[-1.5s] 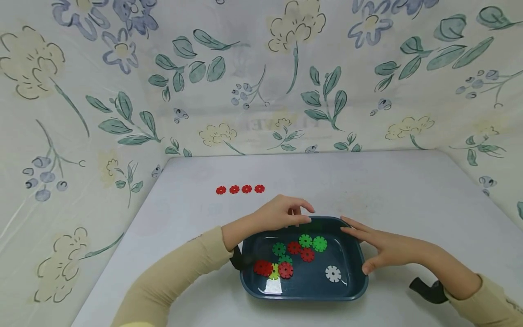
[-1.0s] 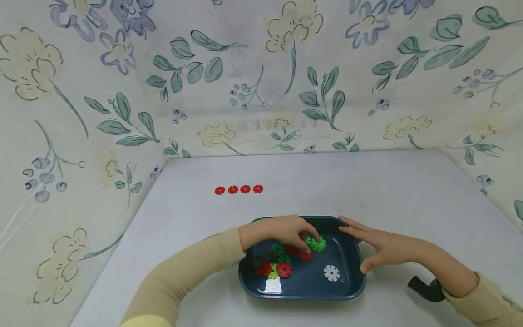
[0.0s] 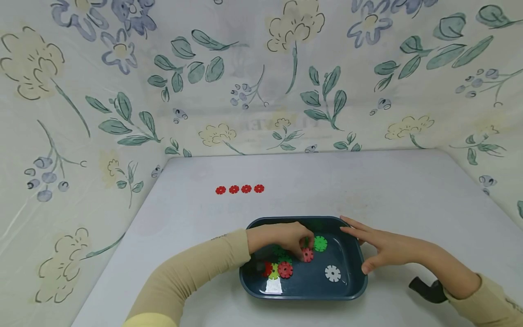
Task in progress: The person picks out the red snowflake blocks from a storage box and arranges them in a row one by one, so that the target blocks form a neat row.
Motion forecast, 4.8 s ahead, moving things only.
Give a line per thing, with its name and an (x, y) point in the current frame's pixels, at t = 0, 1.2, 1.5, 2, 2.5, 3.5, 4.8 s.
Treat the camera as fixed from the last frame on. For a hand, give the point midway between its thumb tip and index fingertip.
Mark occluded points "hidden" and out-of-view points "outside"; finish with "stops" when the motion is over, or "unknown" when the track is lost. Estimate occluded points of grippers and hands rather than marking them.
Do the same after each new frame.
red snowflake block: (307, 255) (316, 235) (304, 198) (277, 176) (268, 179) (271, 194) (273, 188)
left hand: (303, 256) (314, 234) (300, 198) (273, 175) (264, 178) (266, 194) (267, 189)

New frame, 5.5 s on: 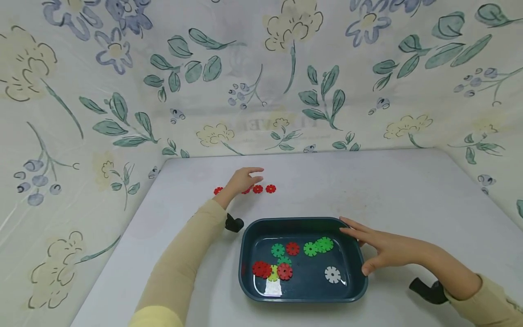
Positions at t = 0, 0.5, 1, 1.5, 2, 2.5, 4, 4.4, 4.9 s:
red snowflake block: (293, 249) (293, 249) (293, 249) (293, 249) (294, 250) (295, 257) (276, 186) (265, 182) (267, 196)
left hand: (258, 175) (266, 175) (294, 220) (292, 244) (289, 250) (289, 257) (272, 185) (260, 182) (263, 196)

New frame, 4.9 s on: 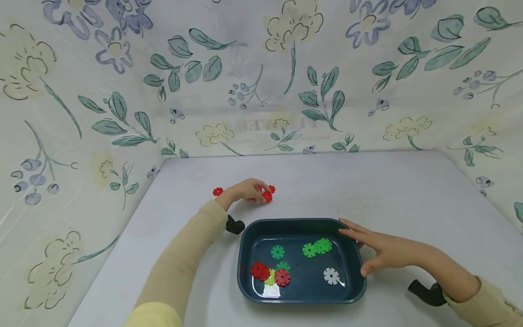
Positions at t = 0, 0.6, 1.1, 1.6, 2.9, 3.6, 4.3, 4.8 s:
red snowflake block: (266, 196) (274, 198) (282, 193) stops
left hand: (262, 196) (269, 198) (277, 193) (279, 190) (272, 171) (261, 201) (251, 228) (249, 233)
right hand: (342, 251) (343, 251) (343, 250) (343, 251) (343, 251) (343, 251) (342, 244) (296, 244)

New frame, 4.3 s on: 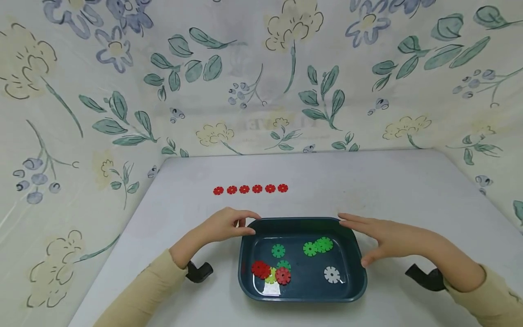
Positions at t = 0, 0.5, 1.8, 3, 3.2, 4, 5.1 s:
red snowflake block: (283, 274) (283, 274) (280, 275) (277, 262) (273, 244) (290, 176) (297, 188)
left hand: (252, 227) (249, 232) (248, 237) stops
right hand: (342, 242) (296, 242) (274, 280) (270, 266) (266, 248) (285, 177) (293, 187)

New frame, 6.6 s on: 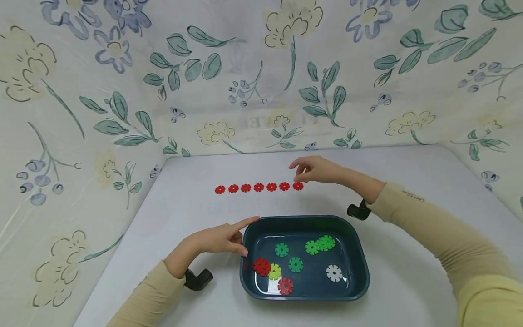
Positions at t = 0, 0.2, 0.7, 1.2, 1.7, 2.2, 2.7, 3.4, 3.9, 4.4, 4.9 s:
red snowflake block: (285, 286) (285, 286) (285, 286) (285, 286) (287, 286) (289, 283) (287, 278) (281, 263) (288, 220) (303, 190) (310, 179)
right hand: (286, 176) (276, 194) (257, 253) (268, 280) (279, 291) (281, 285) (281, 279) (274, 266) (281, 224) (297, 192) (304, 180)

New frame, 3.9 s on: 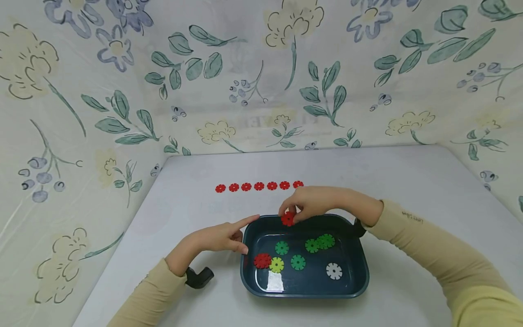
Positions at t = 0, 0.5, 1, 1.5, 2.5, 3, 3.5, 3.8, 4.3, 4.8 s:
red snowflake block: (288, 218) (304, 188) (311, 178) (313, 182) stops
right hand: (282, 222) (297, 191) (305, 179) (309, 183) (308, 186) (309, 174) (294, 182) (278, 216) (262, 249) (255, 260)

